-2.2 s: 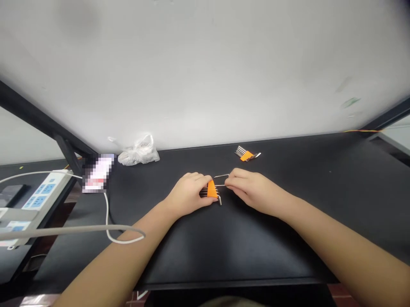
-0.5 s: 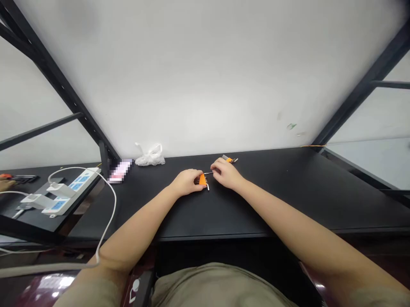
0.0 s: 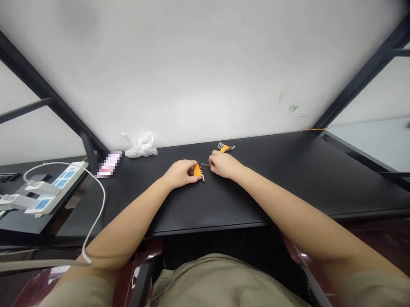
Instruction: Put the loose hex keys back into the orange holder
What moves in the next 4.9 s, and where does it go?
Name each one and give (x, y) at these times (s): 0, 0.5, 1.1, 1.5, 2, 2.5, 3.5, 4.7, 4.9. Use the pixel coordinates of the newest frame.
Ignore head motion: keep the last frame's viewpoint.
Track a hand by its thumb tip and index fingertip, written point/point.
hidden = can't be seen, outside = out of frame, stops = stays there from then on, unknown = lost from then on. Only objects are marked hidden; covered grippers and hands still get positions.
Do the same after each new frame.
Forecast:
orange hex key holder with keys: (197, 171) (198, 171) (196, 173) (197, 173) (197, 173) (198, 174) (194, 155) (191, 151) (191, 151)
thin silver hex key: (206, 165) (203, 166) (203, 167) (204, 167) (204, 166) (205, 167) (201, 155) (200, 163) (200, 163)
left hand: (199, 178)/(197, 172) (198, 178)/(200, 170) (197, 179)/(199, 170) (199, 180)/(200, 171) (199, 179)/(200, 170) (200, 180)/(200, 170) (197, 164)/(197, 156) (194, 166)/(194, 159) (195, 165)/(194, 159)
right hand: (211, 166)/(211, 167) (212, 171)/(210, 171) (211, 170)/(209, 172) (210, 170)/(208, 172) (211, 166)/(210, 170) (211, 167)/(208, 170) (201, 153)/(204, 161) (204, 158)/(203, 160) (204, 158)/(203, 159)

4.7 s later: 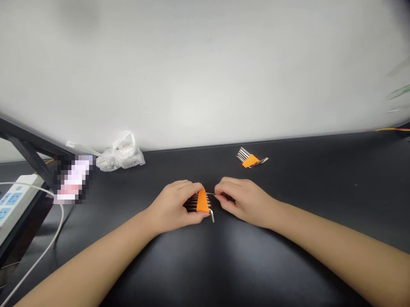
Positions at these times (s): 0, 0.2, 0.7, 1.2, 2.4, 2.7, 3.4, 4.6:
orange hex key holder with keys: (202, 202) (202, 202) (203, 203) (210, 217) (180, 168) (177, 170) stops
orange hex key holder: (250, 160) (250, 160) (250, 160) (250, 160) (242, 159) (226, 182) (215, 203) (215, 204)
left hand: (205, 213)/(204, 198) (205, 213)/(204, 198) (206, 214)/(205, 199) (219, 236)/(218, 205) (184, 179)/(177, 155) (193, 196)/(200, 181) (221, 224)/(218, 193) (217, 219)/(208, 207)
right hand: (222, 198)/(220, 201) (222, 197)/(220, 201) (224, 199)/(220, 203) (209, 205)/(217, 202) (241, 172)/(244, 174) (231, 189)/(231, 191) (216, 193)/(222, 201) (212, 189)/(224, 204)

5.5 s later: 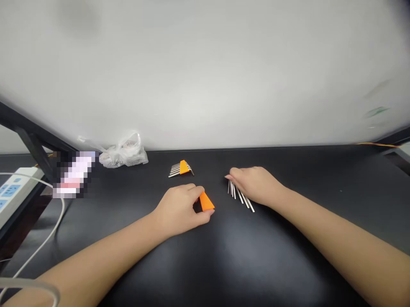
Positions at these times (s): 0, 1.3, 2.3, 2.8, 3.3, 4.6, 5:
orange hex key holder: (206, 202) (206, 202) (203, 195) (200, 192) (203, 191) (201, 195) (202, 199)
bunch of silver hex keys: (239, 194) (239, 192) (229, 179) (229, 174) stops
largest silver hex key: (249, 203) (243, 198) (227, 184) (227, 188) (218, 193) hidden hidden
large silver hex key: hidden hidden hidden hidden hidden (222, 192) (214, 199)
left hand: (209, 211)/(199, 205) (209, 212)/(202, 202) (206, 204)/(199, 195) (201, 201)/(203, 187) (205, 200)/(203, 189) (205, 204)/(199, 195) (205, 207)/(198, 198)
right hand: (228, 178)/(240, 182) (251, 189)/(235, 188) (240, 181)/(232, 174) (242, 187)/(241, 190) (233, 196)/(227, 198) (238, 199)/(237, 203) (230, 202)/(221, 204)

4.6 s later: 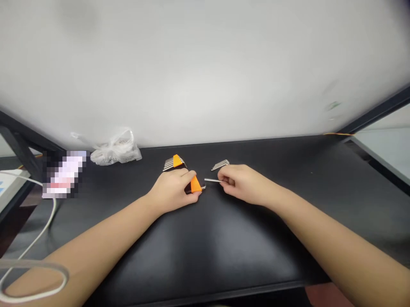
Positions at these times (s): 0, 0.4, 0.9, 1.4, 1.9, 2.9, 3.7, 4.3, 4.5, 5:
orange hex key holder: (195, 184) (196, 188) (201, 188) (198, 187) (199, 187) (201, 190) (201, 190) (204, 195) (203, 192) (201, 191)
left hand: (199, 192)/(193, 185) (199, 194)/(193, 187) (204, 195)/(195, 191) (201, 194)/(195, 188) (201, 195)/(198, 186) (203, 197)/(202, 182) (203, 198)/(203, 182) (206, 202)/(202, 192) (206, 202)/(204, 185) (205, 199)/(203, 185)
right hand: (228, 186)/(227, 189) (221, 186)/(213, 190) (221, 183)/(215, 179) (228, 170)/(220, 166) (227, 185)/(225, 187) (228, 169)/(220, 163) (219, 189)/(217, 191) (214, 196)/(202, 197) (227, 169)/(218, 164) (232, 176)/(231, 178)

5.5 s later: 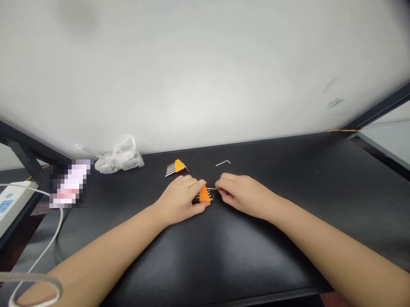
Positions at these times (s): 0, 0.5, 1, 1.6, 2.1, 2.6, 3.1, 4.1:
small silver hex key: hidden hidden hidden (225, 175) (214, 190) (212, 190) hidden hidden
tiny silver hex key: (223, 162) (223, 162) (223, 162) (223, 162) (223, 162) (223, 162) (220, 169) (212, 186)
left hand: (207, 204)/(206, 187) (208, 205)/(206, 190) (210, 209)/(208, 195) (208, 204)/(206, 188) (210, 206)/(209, 193) (211, 208)/(210, 192) (212, 210)/(213, 192) (212, 207)/(211, 195)
right hand: (223, 192)/(221, 195) (229, 190)/(222, 195) (219, 186)/(211, 187) (235, 177)/(235, 182) (222, 191)/(221, 197) (223, 192)/(218, 196) (226, 175)/(220, 170) (223, 192)/(221, 195)

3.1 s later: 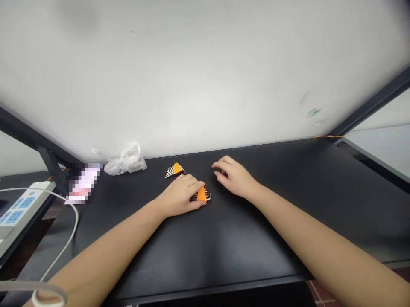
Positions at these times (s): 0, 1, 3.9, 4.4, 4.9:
orange hex key holder: (202, 194) (201, 194) (215, 174) (218, 171) (226, 162)
tiny silver hex key: (214, 171) (206, 185) hidden hidden hidden
right hand: (218, 174)/(212, 170) (214, 187)/(212, 191) (219, 173)/(215, 169) (220, 174)/(215, 163) (187, 180)/(180, 162)

